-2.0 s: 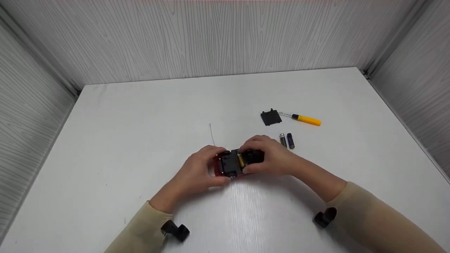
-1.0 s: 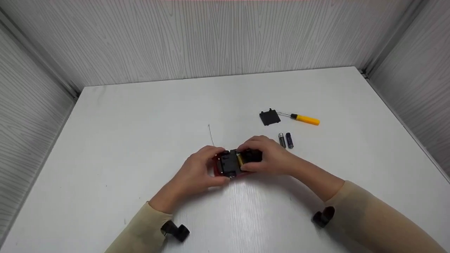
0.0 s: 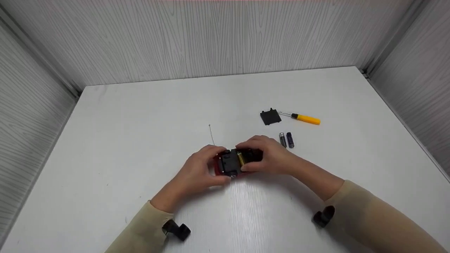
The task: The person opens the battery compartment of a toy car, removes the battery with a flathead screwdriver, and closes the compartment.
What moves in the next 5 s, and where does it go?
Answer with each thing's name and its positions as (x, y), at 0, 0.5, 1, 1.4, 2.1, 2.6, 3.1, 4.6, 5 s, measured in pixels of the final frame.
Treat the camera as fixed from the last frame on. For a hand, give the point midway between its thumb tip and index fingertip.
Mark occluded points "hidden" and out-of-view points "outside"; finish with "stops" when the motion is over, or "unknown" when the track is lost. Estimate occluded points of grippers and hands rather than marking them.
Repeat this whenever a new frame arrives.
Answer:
gold battery: (241, 159) (240, 159) (240, 158) (241, 158) (242, 159) (243, 160) (243, 160) (257, 149) (274, 140)
right hand: (237, 155) (235, 155) (235, 155) (236, 155) (238, 155) (239, 157) (240, 157) (254, 146) (272, 137)

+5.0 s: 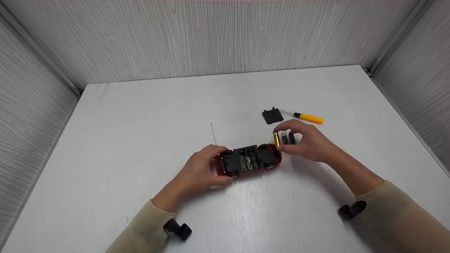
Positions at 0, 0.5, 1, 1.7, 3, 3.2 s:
gold battery: (276, 139) (293, 135) (300, 134) stops
right hand: (274, 137) (289, 132) (296, 131) (295, 133) (268, 157) (268, 155)

